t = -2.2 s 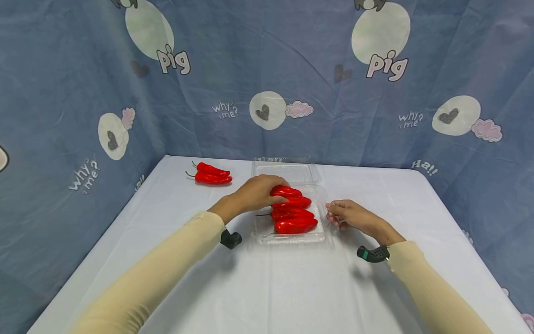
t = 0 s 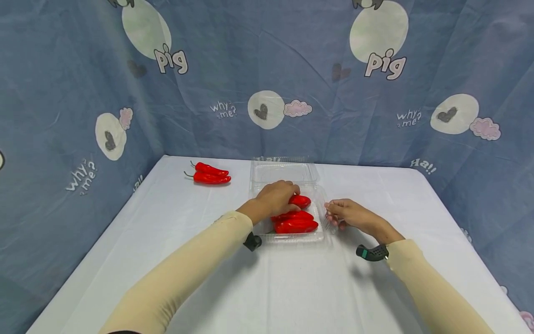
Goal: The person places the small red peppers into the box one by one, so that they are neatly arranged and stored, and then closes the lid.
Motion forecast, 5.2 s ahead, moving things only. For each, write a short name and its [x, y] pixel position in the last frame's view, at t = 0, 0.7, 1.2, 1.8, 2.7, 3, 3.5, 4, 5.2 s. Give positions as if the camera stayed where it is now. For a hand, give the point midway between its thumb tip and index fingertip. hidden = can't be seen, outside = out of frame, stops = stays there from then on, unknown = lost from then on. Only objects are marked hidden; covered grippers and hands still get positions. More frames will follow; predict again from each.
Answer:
left hand: [290, 204] [288, 200] [281, 194] [248, 181] [213, 179] [211, 181] [211, 186] [210, 188] [215, 187]

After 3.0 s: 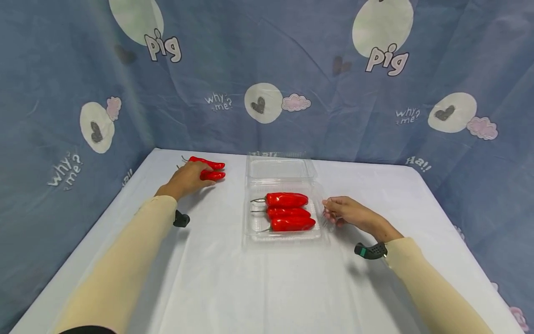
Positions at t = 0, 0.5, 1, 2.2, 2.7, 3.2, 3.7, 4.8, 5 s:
small red pepper: [208, 175] [205, 179] [203, 181] [208, 183] [220, 182] [235, 182] [252, 186] [295, 205] [296, 207]
left hand: [205, 177] [205, 182] [204, 184] [210, 183] [221, 183] [236, 184] [254, 189] [293, 208] [294, 210]

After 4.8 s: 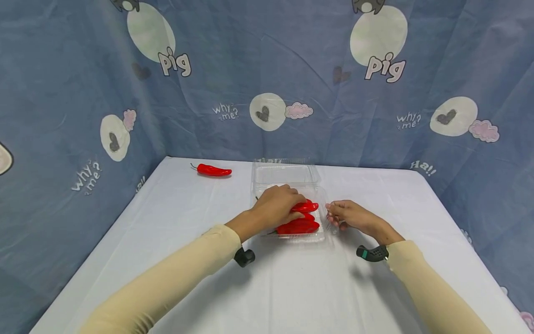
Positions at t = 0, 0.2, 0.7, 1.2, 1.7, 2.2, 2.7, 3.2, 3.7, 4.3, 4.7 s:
left hand: [296, 211] [297, 212] [298, 216] [298, 216] [292, 213] [275, 201] [245, 185] [232, 179] [225, 172] [217, 172] [212, 175]

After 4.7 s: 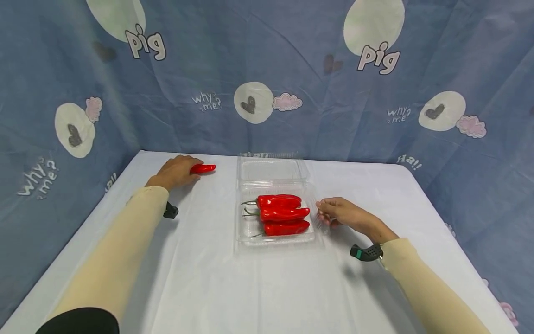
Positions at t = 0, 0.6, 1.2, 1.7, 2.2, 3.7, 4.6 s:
small red pepper: [198, 169] [201, 171] [212, 172] [221, 174] [233, 181] [289, 217] [292, 225]
left hand: [193, 171] [197, 173] [208, 173] [219, 177] [231, 184] [282, 219] [289, 227]

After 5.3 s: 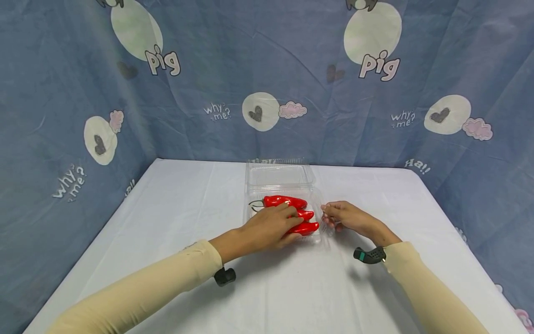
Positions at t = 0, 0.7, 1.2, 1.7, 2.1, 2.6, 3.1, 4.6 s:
left hand: [292, 229] [278, 218] [257, 199] [231, 174] [229, 172] [241, 175] [241, 176] [237, 188]
right hand: [314, 214] [314, 214] [322, 213] [321, 239] stops

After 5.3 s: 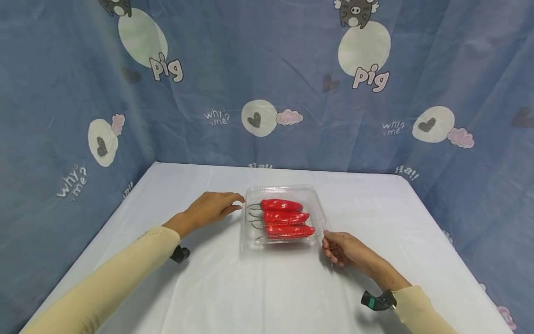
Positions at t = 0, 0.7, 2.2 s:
left hand: [234, 206] [233, 207] [242, 243]

